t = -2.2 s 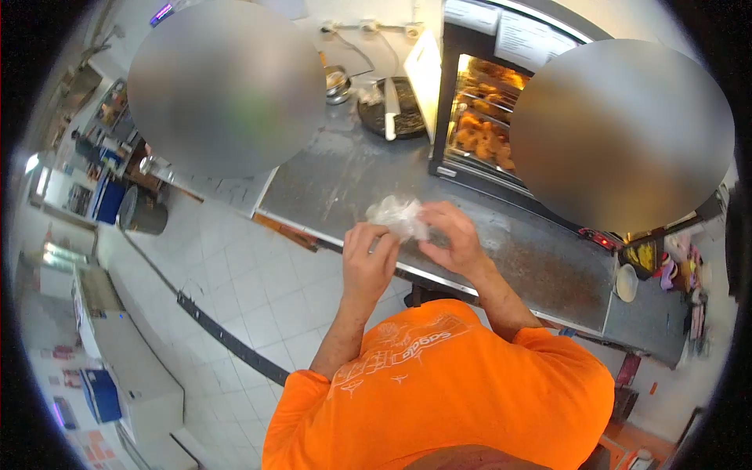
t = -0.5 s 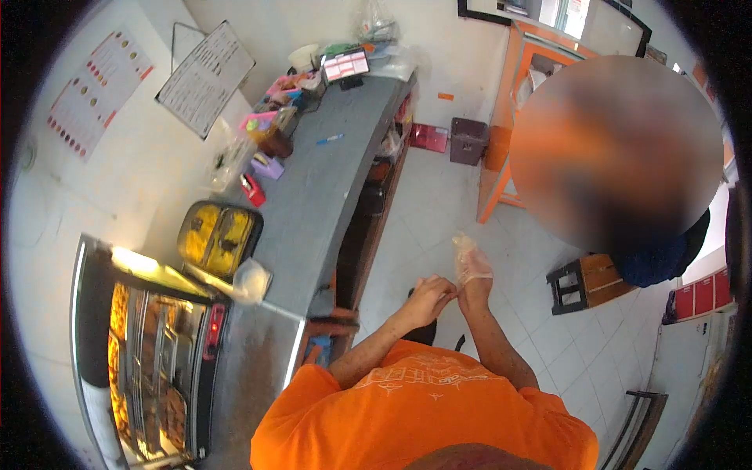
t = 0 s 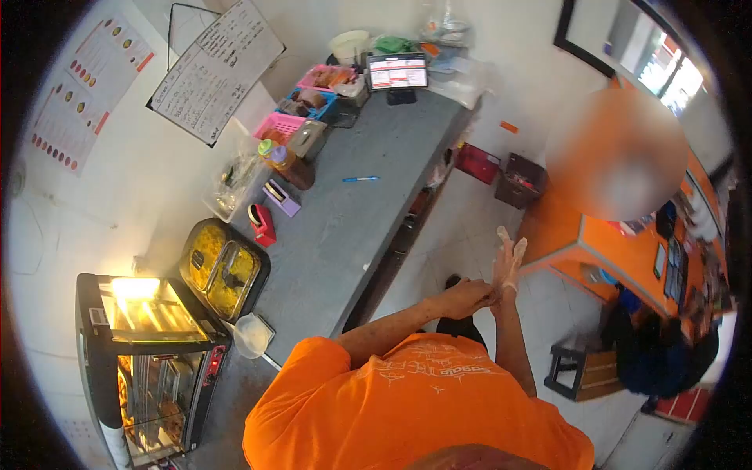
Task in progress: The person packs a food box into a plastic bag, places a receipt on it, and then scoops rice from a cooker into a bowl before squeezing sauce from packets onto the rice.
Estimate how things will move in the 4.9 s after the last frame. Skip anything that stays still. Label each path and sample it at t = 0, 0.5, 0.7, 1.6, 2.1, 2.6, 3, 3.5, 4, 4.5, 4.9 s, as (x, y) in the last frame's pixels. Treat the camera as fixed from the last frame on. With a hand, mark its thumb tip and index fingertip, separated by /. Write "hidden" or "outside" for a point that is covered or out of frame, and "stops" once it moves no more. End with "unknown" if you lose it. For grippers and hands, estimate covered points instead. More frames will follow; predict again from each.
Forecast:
bunch of orange sauce packets: hidden (271, 126) (271, 126) (273, 118) (295, 109) (300, 138) (316, 167) (320, 171) (338, 195) (348, 205) (378, 327)
left hand: (489, 302)/(489, 300) (407, 149)/(409, 149) (345, 139)/(345, 139) (320, 164)/(317, 159) (304, 136)/(309, 136) (299, 147)/(302, 149) (311, 168)/(313, 169) (314, 175)/(317, 174) (338, 191)/(336, 193) (343, 199)/(338, 205) (379, 309)/(374, 346)
right hand: (524, 250)/(512, 240) (392, 112)/(382, 113) (311, 118)/(310, 117) (278, 117)/(274, 117) (293, 96)/(290, 103) (293, 122)/(297, 126) (287, 129)/(286, 128) (283, 112)/(285, 115) (358, 84)/(367, 82) (348, 177)/(342, 185) (366, 327)/(382, 335)

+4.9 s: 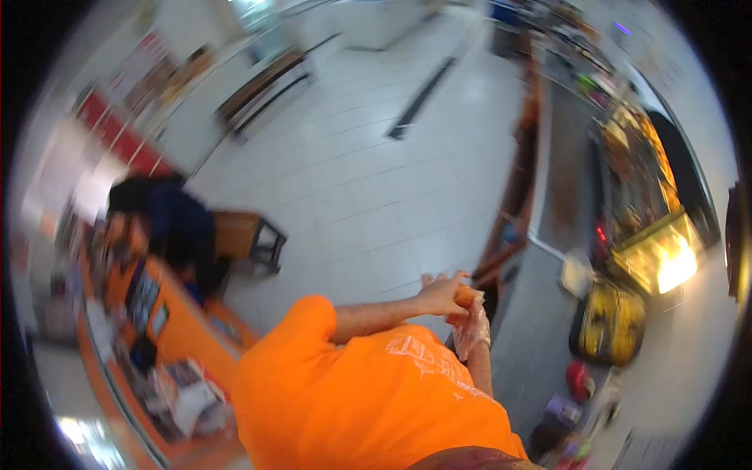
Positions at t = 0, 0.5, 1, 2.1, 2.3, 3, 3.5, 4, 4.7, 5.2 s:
bunch of orange sauce packets: (466, 297) (475, 193) (421, 149) (191, 208) (184, 240) (174, 243) (189, 280) (295, 405) outside outside
left hand: (468, 315)/(469, 278) (427, 202)/(409, 198) (394, 284)/(389, 298) (268, 279)/(280, 289) (253, 300)/(268, 309) (226, 317)/(241, 324) (294, 311)/(309, 308) (394, 359)/(398, 356) outside outside
right hand: (480, 296)/(463, 290) (483, 183)/(469, 180) (422, 141)/(408, 152) (182, 208)/(188, 219) (174, 237)/(183, 248) (166, 244)/(170, 255) (184, 291)/(195, 297) (287, 416)/(303, 418) outside outside

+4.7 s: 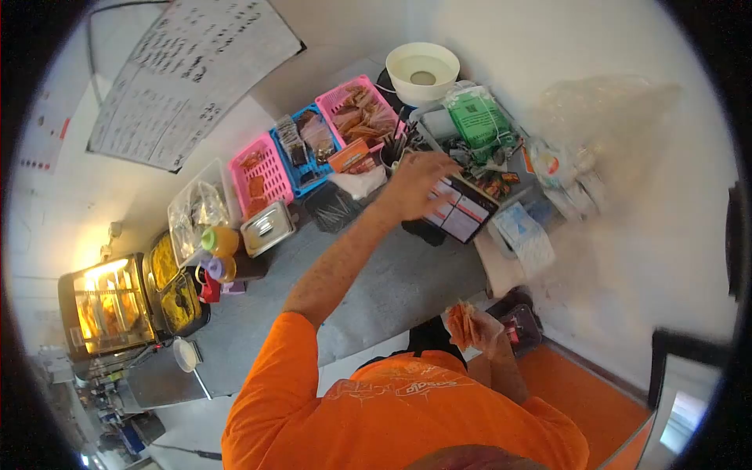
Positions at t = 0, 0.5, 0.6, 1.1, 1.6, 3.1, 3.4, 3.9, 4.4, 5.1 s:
bunch of orange sauce packets: (462, 325) (440, 261) (431, 252) (420, 245) (419, 258) (371, 318) (290, 381) (220, 420) (183, 467) (152, 433)
left hand: (450, 193)/(452, 169) (388, 127)/(385, 109) (379, 139)/(380, 126) (385, 127)/(380, 120) (349, 189)/(352, 177) (298, 336)/(297, 334) (267, 424)/(269, 418) (227, 461)/(228, 454) outside (179, 454)/(181, 453)
right hand: (472, 312)/(455, 313) (441, 242)/(431, 249) (432, 230)/(425, 236) (423, 228)/(413, 227) (416, 239)/(410, 249) (357, 299)/(355, 314) (276, 372)/(280, 382) (212, 415)/(217, 424) (175, 466)/(182, 469) (146, 431)/(151, 433)

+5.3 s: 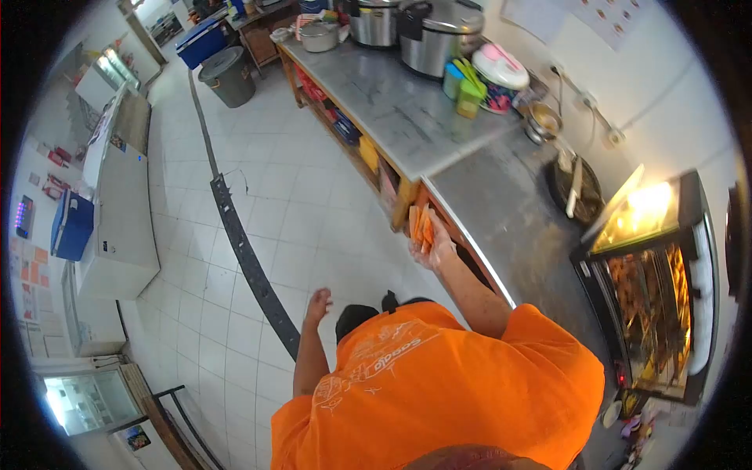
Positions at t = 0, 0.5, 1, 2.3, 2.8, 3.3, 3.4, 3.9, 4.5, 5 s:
bunch of orange sauce packets: (421, 227) (391, 119) (407, 118) stops
metal mixing bowl: (320, 39) (320, 39) (320, 39) (330, 55) (363, 59) stops
round steel lid: (318, 29) (318, 29) (318, 29) (376, 104) (408, 97) stops
small translucent plastic cup: hidden hidden hidden (326, 49) (345, 52) (364, 57) (361, 50) (362, 52) (399, 76) (411, 84)
left hand: (325, 293)/(324, 291) (246, 230)/(246, 236) (283, 70)/(285, 74) (316, 38)/(319, 48) (337, 48)/(343, 60) (325, 50)/(328, 60) (320, 49)/(323, 57) (333, 47)/(336, 56) (347, 42)/(350, 49) (346, 44)/(347, 54)
right hand: (434, 213)/(419, 221) (391, 108)/(396, 111) (342, 42)/(349, 40) (372, 72)/(374, 84) (350, 51)/(355, 53) (362, 58)/(372, 58) (358, 51)/(369, 51) (353, 52)/(367, 51) (390, 67)/(409, 73) (398, 77)/(415, 72)

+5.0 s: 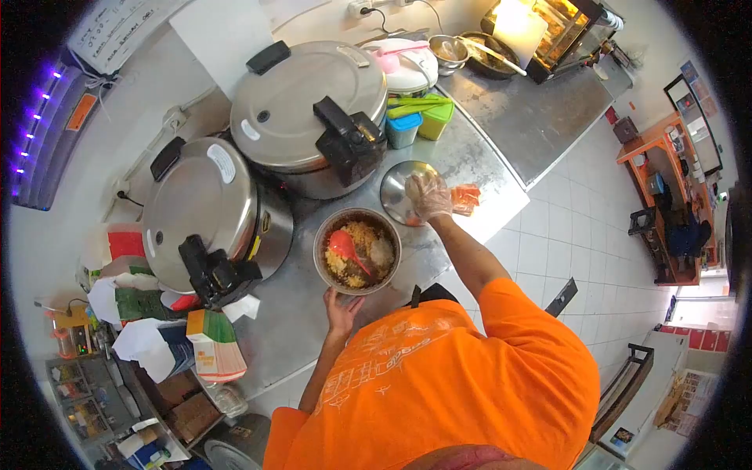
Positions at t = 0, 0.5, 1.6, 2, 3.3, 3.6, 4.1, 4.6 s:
pink rice scoop: (388, 60) (386, 61) (456, 55) (419, 52) (406, 48) (405, 71) (416, 56) (419, 46)
white rice cooker lid: (403, 66) (403, 66) (370, 25) (354, 19) stops
left hand: (333, 286)/(335, 285) (431, 184)/(420, 171) outside outside (398, 88)/(418, 98) (394, 89)/(418, 93) (418, 152)/(416, 153) (354, 288)/(345, 297)
right hand: (414, 200)/(415, 174) (416, 46)/(409, 40) (471, 60)/(472, 69) (443, 46)/(447, 47) (428, 50)/(429, 50) (422, 65)/(427, 64) (437, 57)/(440, 64) (435, 56)/(433, 65)

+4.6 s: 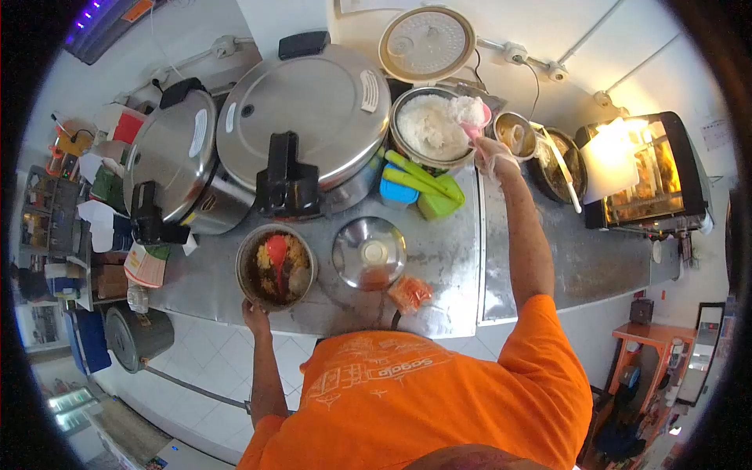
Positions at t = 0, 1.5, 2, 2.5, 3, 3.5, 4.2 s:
metal mixing bowl: (276, 267) (276, 267) (276, 267) (276, 267) (276, 267) (276, 267) (273, 283)
pink rice scoop: (474, 115) (460, 117) (420, 127) (433, 118) (473, 104) (321, 268) (283, 276)
left hand: (253, 297)/(247, 297) (378, 242)/(382, 224) (409, 154)/(412, 154) (405, 157)/(412, 157) (343, 236)/(354, 225) (207, 318)/(208, 314) (240, 292)/(240, 286)
right hand: (477, 138)/(470, 146) (472, 132)/(480, 142) (445, 129)/(447, 128) (461, 141)/(456, 137) (479, 130)/(478, 138) (348, 295)/(339, 279) (309, 285)/(312, 275)

